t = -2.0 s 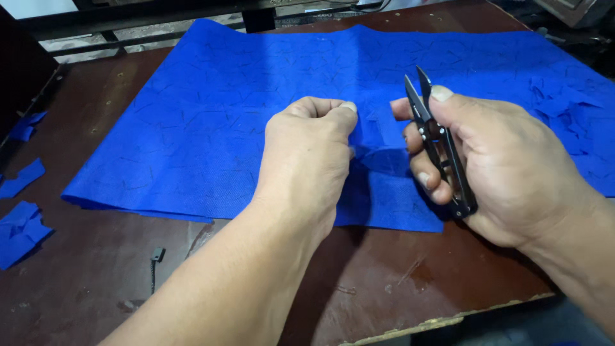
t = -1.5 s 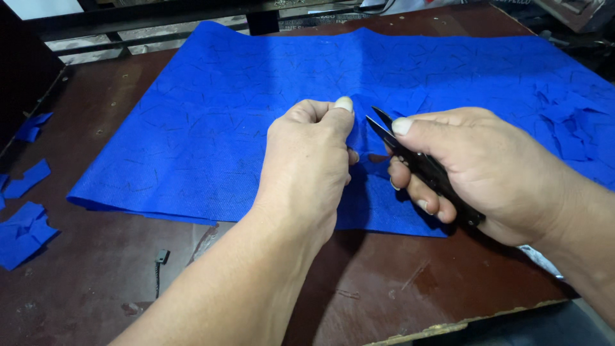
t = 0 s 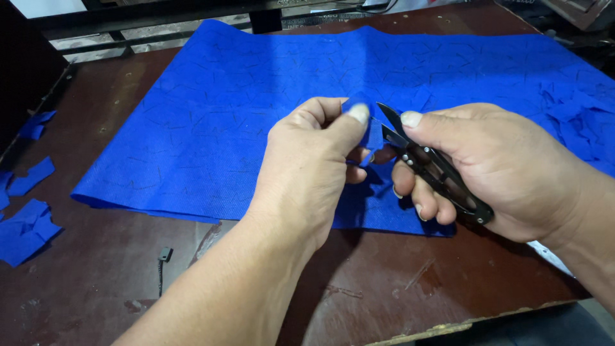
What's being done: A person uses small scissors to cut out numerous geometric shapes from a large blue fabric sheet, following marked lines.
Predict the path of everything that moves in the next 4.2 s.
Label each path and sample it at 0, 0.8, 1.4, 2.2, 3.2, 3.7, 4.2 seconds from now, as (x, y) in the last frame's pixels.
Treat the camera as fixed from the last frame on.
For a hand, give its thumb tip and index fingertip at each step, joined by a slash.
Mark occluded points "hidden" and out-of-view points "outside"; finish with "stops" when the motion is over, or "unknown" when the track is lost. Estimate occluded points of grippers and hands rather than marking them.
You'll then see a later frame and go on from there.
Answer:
small blue fabric piece: (365, 121) (360, 116) (373, 122) (374, 119) (377, 126) (380, 127) (382, 130)
left hand: (365, 106)/(368, 111) (353, 100)/(342, 101) (369, 109)/(362, 110) (369, 112)/(361, 118) (378, 118)/(359, 130) (382, 117)/(358, 127) (386, 122)/(367, 134)
right hand: (405, 116)/(397, 182) (415, 107)/(383, 159) (421, 107)/(395, 156) (420, 109)/(389, 152) (406, 119)/(392, 153) (402, 121)/(404, 154) (407, 116)/(410, 158)

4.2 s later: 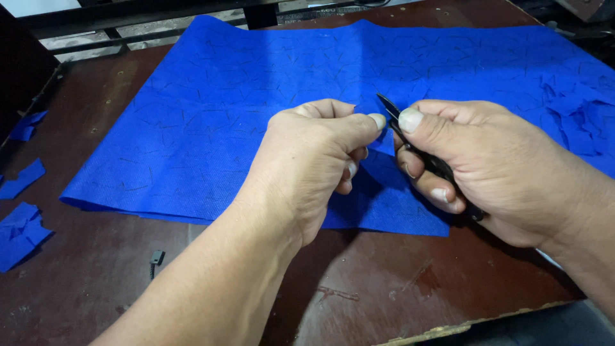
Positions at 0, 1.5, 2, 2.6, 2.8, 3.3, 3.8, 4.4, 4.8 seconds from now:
black thread snips: (429, 159) (406, 159) (415, 163) (426, 158) (417, 161) (425, 159) (436, 169) (441, 160) (429, 160)
small blue fabric piece: (377, 127) (259, 112) (320, 94) (335, 96) (318, 94) (361, 109) (389, 123) (398, 124) (359, 103)
left hand: (381, 119)/(362, 131) (255, 119)/(243, 90) (313, 94)/(294, 91) (327, 103)/(317, 99) (318, 117)/(300, 100) (358, 139)/(351, 101) (388, 159)/(382, 118) (397, 115)/(377, 131) (350, 87)/(353, 100)
right hand: (403, 112)/(407, 156) (390, 126)/(371, 157) (396, 117)/(376, 147) (417, 111)/(381, 128) (402, 112)/(372, 134) (412, 111)/(381, 129) (392, 135)/(396, 133) (400, 127)/(399, 127) (416, 105)/(376, 128)

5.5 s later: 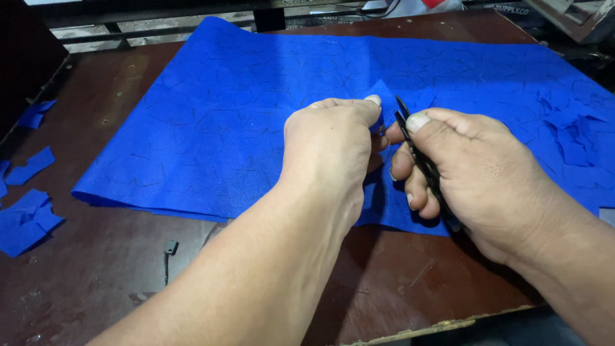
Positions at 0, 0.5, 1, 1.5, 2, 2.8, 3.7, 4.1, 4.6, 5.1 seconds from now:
small blue fabric piece: (383, 104) (386, 104) (386, 104) (388, 106) (390, 107) (390, 105) (401, 114) (403, 116) (322, 109) (267, 109)
left hand: (377, 98)/(374, 108) (384, 96)/(380, 112) (384, 98)/(379, 116) (386, 102)/(386, 114) (388, 101)/(386, 116) (385, 101)/(384, 115) (399, 110)/(386, 128) (401, 112)/(391, 128) (227, 60)/(316, 90) (141, 81)/(259, 94)
right hand: (414, 117)/(386, 140) (415, 118)/(388, 139) (415, 118)/(388, 139) (417, 119)/(390, 138) (415, 121)/(390, 141) (419, 118)/(391, 140) (419, 120)/(411, 158) (421, 117)/(413, 148) (421, 116)/(390, 134) (419, 118)/(388, 135)

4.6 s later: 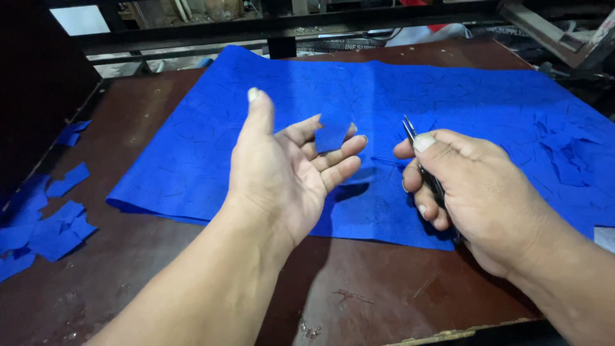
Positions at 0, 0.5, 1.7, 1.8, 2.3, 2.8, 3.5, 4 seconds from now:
black thread snips: (432, 183) (430, 185) (542, 216) (548, 217) (513, 197) (458, 164) (526, 186) (528, 190)
large blue fabric sheet: (367, 125) (367, 125) (367, 125) (367, 125) (367, 125) (372, 137) (389, 127) (387, 132)
small blue fabric piece: (332, 133) (283, 132) (181, 185) (172, 184) hidden hidden hidden hidden
left hand: (252, 92)/(327, 115) (178, 109)/(276, 118) (166, 187)/(177, 180) (173, 193)/(173, 170) (397, 254)/(372, 213) (408, 225)/(392, 199) (390, 125)/(408, 137) (414, 129)/(422, 145)

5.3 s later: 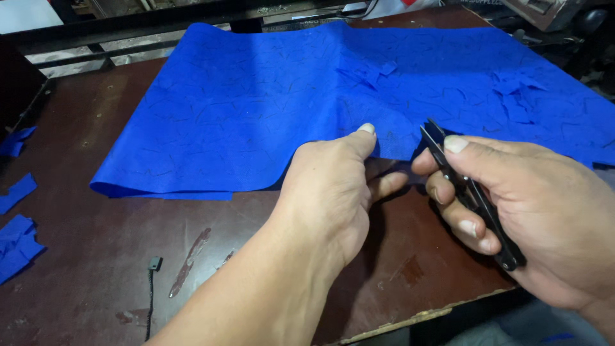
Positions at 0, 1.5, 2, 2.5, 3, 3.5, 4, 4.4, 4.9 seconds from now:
black thread snips: (468, 192) (458, 191) (461, 193) (455, 191) (455, 187) (453, 186) (450, 189) (451, 191) (442, 178)
left hand: (370, 126)/(384, 134) (384, 128)/(394, 150) (387, 129)/(399, 156) (390, 133)/(400, 157) (393, 137)/(403, 162) (393, 138)/(402, 164) (393, 137)/(399, 164) (392, 138)/(400, 165) (397, 142)/(407, 171)
right hand: (449, 142)/(416, 171) (438, 144)/(413, 169) (439, 144)/(412, 170) (437, 139)/(428, 181) (436, 135)/(431, 167) (428, 134)/(424, 174) (424, 138)/(422, 170) (428, 140)/(404, 177) (422, 126)/(413, 164)

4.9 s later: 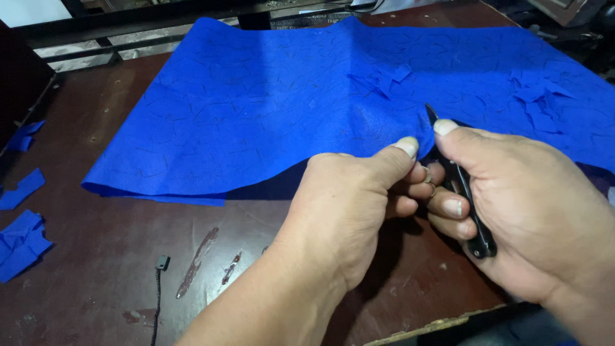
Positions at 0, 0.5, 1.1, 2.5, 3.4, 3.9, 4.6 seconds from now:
black thread snips: (458, 181) (489, 219) (480, 155) (462, 149) (447, 146) (483, 147) (536, 195)
large blue fabric sheet: (336, 101) (336, 101) (317, 107) (313, 111) (312, 114) (315, 109) (339, 100)
left hand: (413, 143)/(423, 173) (401, 144)/(413, 164) (350, 138)/(384, 149) (375, 150)/(389, 169) (383, 150)/(391, 167) (335, 124)/(357, 145) (378, 123)/(379, 137)
right hand: (438, 125)/(428, 165) (459, 156)/(442, 210) (438, 123)/(415, 165) (413, 127)/(453, 169) (391, 128)/(439, 165) (425, 116)/(461, 171) (510, 133)/(459, 162)

